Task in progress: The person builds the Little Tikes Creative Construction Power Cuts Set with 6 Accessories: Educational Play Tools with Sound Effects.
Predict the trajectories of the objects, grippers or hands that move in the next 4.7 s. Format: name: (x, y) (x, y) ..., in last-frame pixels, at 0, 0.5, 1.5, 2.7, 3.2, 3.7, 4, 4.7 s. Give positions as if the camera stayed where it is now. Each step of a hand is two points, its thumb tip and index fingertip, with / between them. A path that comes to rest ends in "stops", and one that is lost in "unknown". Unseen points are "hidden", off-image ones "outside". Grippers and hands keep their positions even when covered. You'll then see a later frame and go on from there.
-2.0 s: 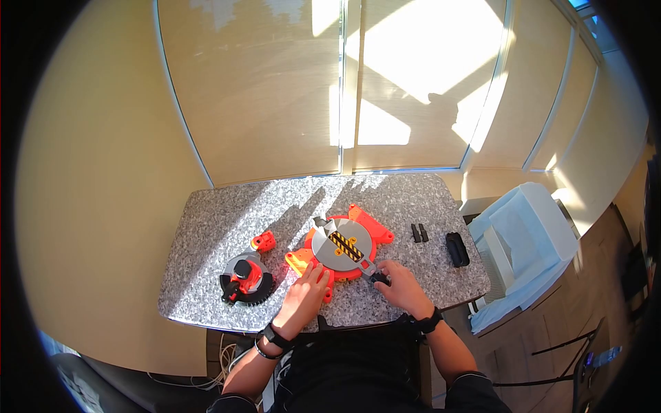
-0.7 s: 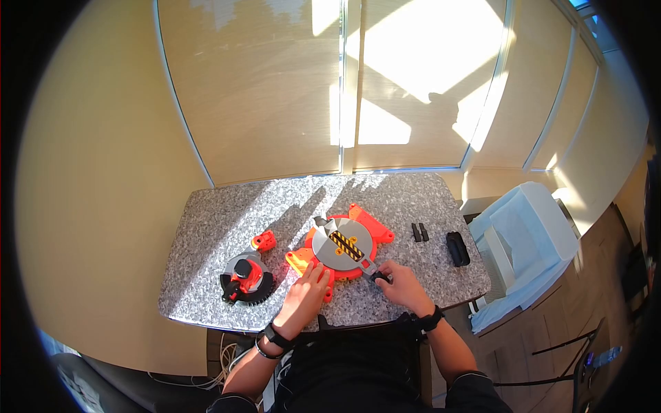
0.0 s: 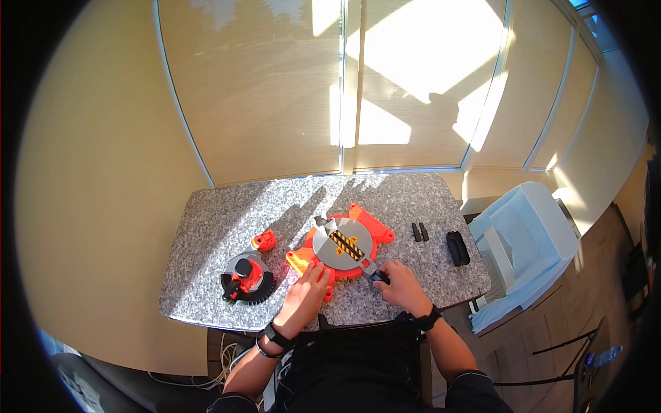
black handle knob: (380, 277) (380, 277) (382, 276) (357, 295) (350, 302) stops
left hand: (328, 287)/(326, 269) (325, 287)/(326, 269) (322, 288)/(327, 269) (295, 281)/(311, 266) (293, 282)/(312, 264) (299, 279)/(311, 263) (304, 280)/(310, 264) (305, 278)/(309, 261)
right hand: (376, 282)/(382, 270) (377, 279)/(382, 271) (377, 278)/(379, 269) (380, 267)/(379, 244) (386, 267)/(385, 253) stops

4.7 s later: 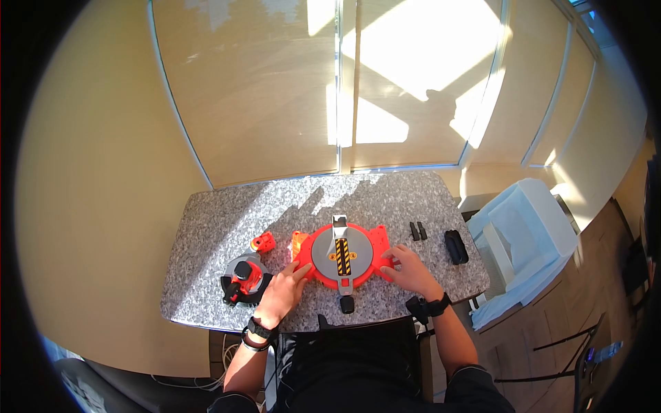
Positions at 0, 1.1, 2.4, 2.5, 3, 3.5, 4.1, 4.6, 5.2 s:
small black fence piece: (421, 230) (421, 230) (415, 220) (410, 219) (377, 237) (368, 242) stops
right hand: (382, 267)/(384, 256) (424, 224)/(428, 220) (416, 224)/(421, 218) (413, 224)/(415, 215) (388, 238)/(379, 231) (380, 239)/(375, 235) stops

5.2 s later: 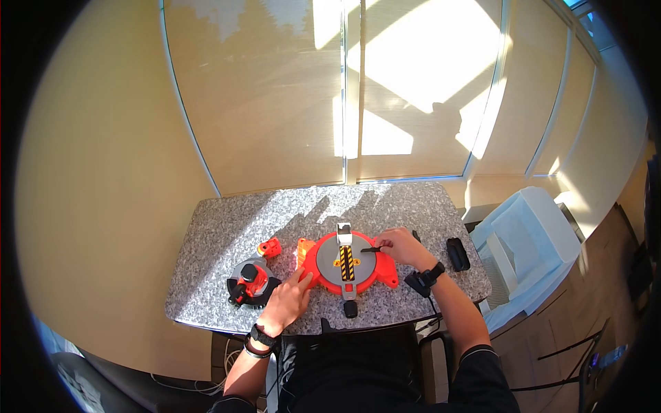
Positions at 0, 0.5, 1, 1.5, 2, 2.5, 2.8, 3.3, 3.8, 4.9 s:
small black fence piece: (416, 235) (416, 237) (415, 238) (415, 241) (406, 246) (356, 263) (346, 266) (318, 245) (318, 252) (316, 253)
left hand: (307, 289)/(310, 272) (305, 290)/(309, 273) (287, 281)/(297, 262) (284, 271)/(295, 248) (297, 271)/(309, 250) (340, 270)/(345, 257) (339, 271)/(344, 260) (305, 245)/(316, 239) (305, 252)/(314, 246) (307, 249)/(316, 247)
right hand: (382, 248)/(377, 243) (401, 235)/(402, 229) (411, 238)/(418, 230) (418, 246)/(418, 237) (409, 245)/(404, 235) (368, 261)/(371, 253) (355, 270)/(356, 261) (378, 276)/(375, 263) (382, 282)/(380, 272) (382, 281)/(380, 273)

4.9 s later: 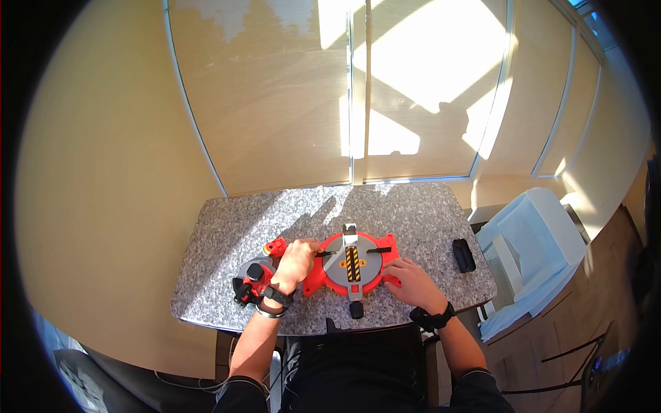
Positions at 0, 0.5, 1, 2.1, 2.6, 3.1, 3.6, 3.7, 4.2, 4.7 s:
orange and black toy saw head: (256, 276) (256, 276) (256, 276) (256, 276) (260, 279) (261, 278) (269, 271) (281, 273) (322, 276) (331, 272)
left hand: (313, 249)/(322, 247) (311, 250)/(321, 247) (312, 252)/(322, 247) (236, 252)/(233, 236) (241, 268)/(240, 261) (245, 270)/(244, 260) (253, 264)/(250, 245) (265, 265)/(260, 245) (307, 270)/(303, 247) (311, 262)/(307, 238)
right hand: (387, 281)/(385, 274) (387, 282)/(385, 275) (387, 282)/(386, 275) (389, 281)/(388, 275) (390, 280)/(388, 274) (390, 279)/(388, 271) (372, 253)/(362, 231) (361, 250)/(348, 226) (339, 248)/(322, 232) (345, 245)/(334, 228)

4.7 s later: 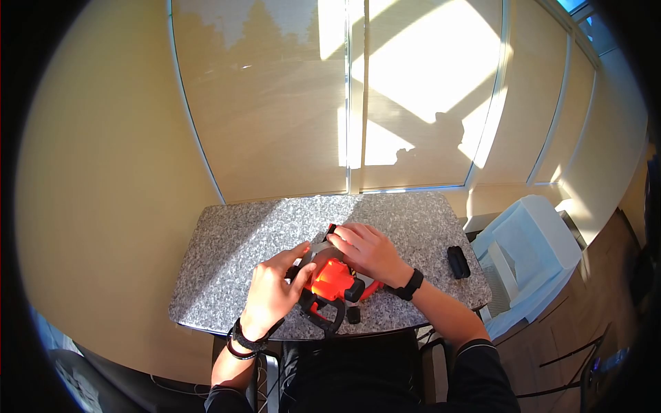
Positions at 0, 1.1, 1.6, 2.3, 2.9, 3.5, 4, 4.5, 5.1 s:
orange and black toy saw head: (329, 275) (352, 211) (355, 210) (358, 221) (358, 228) (357, 232) stops
left hand: (310, 266)/(306, 243) (327, 286)/(323, 280) (326, 287)/(322, 282) (323, 288)/(323, 281) (325, 289)/(323, 283) (325, 290)/(322, 283) (325, 289)/(324, 284) (325, 291)/(324, 286) (321, 294)/(322, 287)
right hand: (343, 250)/(332, 234) (353, 229)/(353, 223) (348, 228)/(345, 217) (349, 233)/(348, 228) (351, 238)/(347, 234) (351, 236)/(343, 225) (356, 241)/(349, 233) (349, 235)/(344, 228) (353, 244)/(346, 232)

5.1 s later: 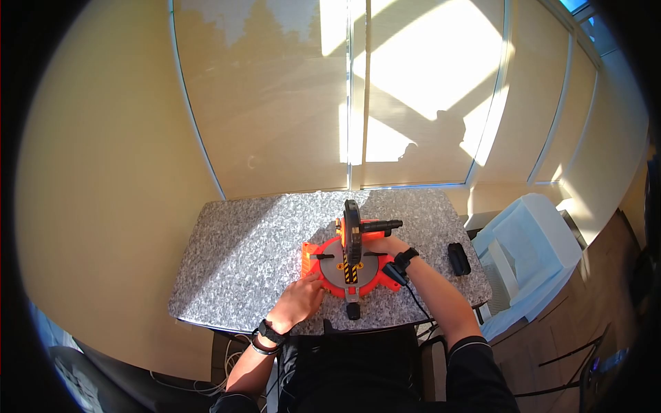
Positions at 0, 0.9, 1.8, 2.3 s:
black toy dust bag: (459, 259) (458, 259) (454, 240) (416, 244)
left hand: (321, 290)/(322, 283) (293, 291)/(296, 279) (275, 269)/(276, 260) (310, 268)/(307, 249)
right hand: (353, 240)/(347, 228) (454, 254)/(464, 243) (459, 253)/(465, 243) (433, 261)/(435, 240)

